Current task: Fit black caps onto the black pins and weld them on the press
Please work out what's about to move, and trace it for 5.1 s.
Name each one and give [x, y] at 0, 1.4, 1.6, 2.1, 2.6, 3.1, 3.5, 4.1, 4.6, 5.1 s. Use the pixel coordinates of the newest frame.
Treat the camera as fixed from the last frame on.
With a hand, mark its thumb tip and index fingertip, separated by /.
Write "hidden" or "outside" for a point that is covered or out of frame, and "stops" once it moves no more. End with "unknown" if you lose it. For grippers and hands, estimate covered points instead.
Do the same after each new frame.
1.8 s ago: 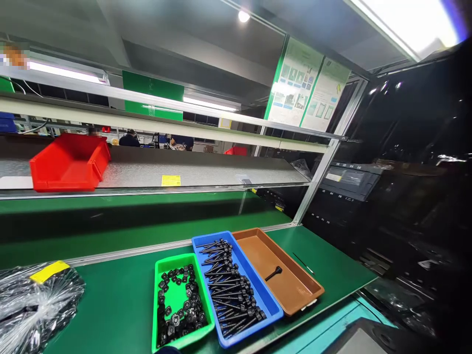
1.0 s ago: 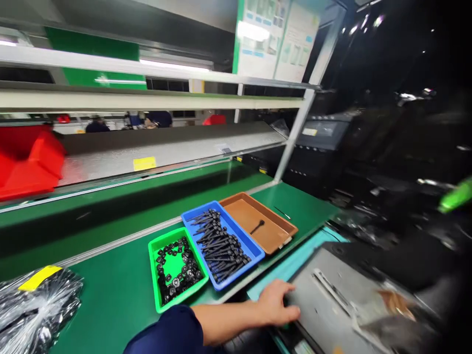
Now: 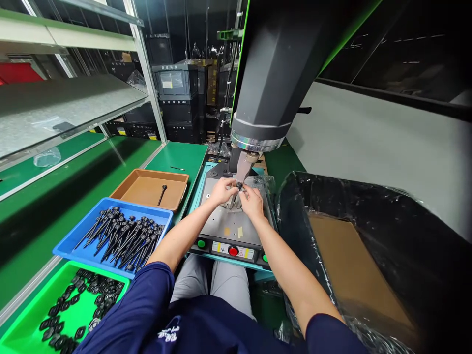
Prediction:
black pin with cap: [240, 186] [198, 250] [183, 251] [174, 251] [97, 232] hidden hidden hidden hidden hidden
crinkled clear plastic film: [258, 189] [258, 189] [258, 189] [258, 189] [235, 203] [225, 197] [222, 215] [224, 253] [223, 242] [229, 238]
left hand: [236, 189]/[236, 180] [200, 261]/[204, 255] [185, 256]/[190, 252] [176, 257]/[183, 252] [102, 230]/[100, 230] [145, 217]/[143, 213] [199, 219]/[192, 211] [209, 240]/[202, 222] [203, 240]/[194, 224] [200, 244]/[193, 228]
right hand: [242, 193]/[242, 185] [198, 253]/[200, 244] [182, 263]/[181, 250] [170, 260]/[172, 250] [221, 232]/[222, 229] [231, 210]/[229, 212] [209, 257]/[204, 260] [196, 279]/[196, 289] [216, 279]/[214, 280] [239, 264]/[238, 263]

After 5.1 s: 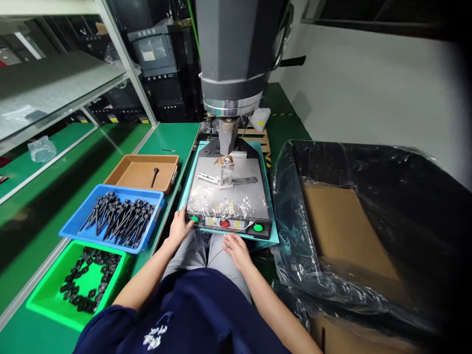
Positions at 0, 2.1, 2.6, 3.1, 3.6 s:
crinkled clear plastic film: [225, 213] hidden hidden outside hidden

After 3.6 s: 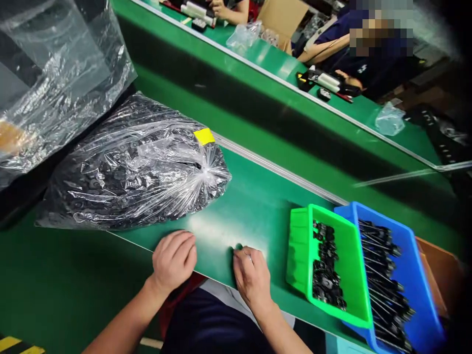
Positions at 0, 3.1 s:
left hand: [191, 243]/[197, 236] outside
right hand: [238, 258]/[233, 253] outside/[13, 271]

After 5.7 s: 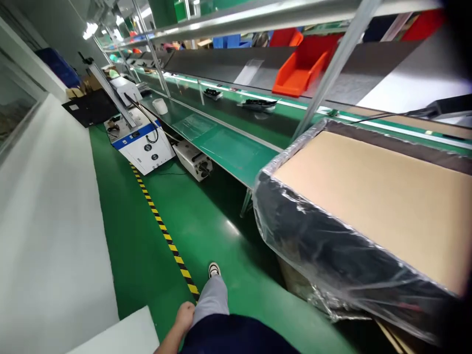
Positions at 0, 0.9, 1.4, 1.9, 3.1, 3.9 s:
smooth clear plastic sheet: [232, 148] [239, 145] [214, 149] [222, 201] hidden hidden

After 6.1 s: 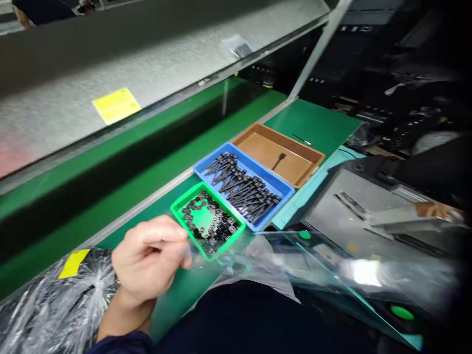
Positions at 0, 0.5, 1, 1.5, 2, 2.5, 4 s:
smooth clear plastic sheet: hidden outside outside [306, 295] [312, 291] [315, 312] outside

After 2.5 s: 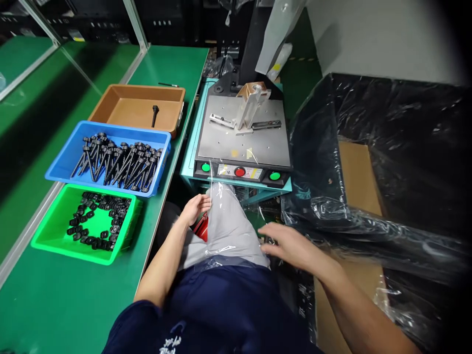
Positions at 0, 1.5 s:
smooth clear plastic sheet: [233, 222] [242, 236]
left hand: [200, 193]/[206, 197] [235, 174]/[260, 170]
right hand: [260, 243]/[255, 234] [309, 145]/[303, 151]

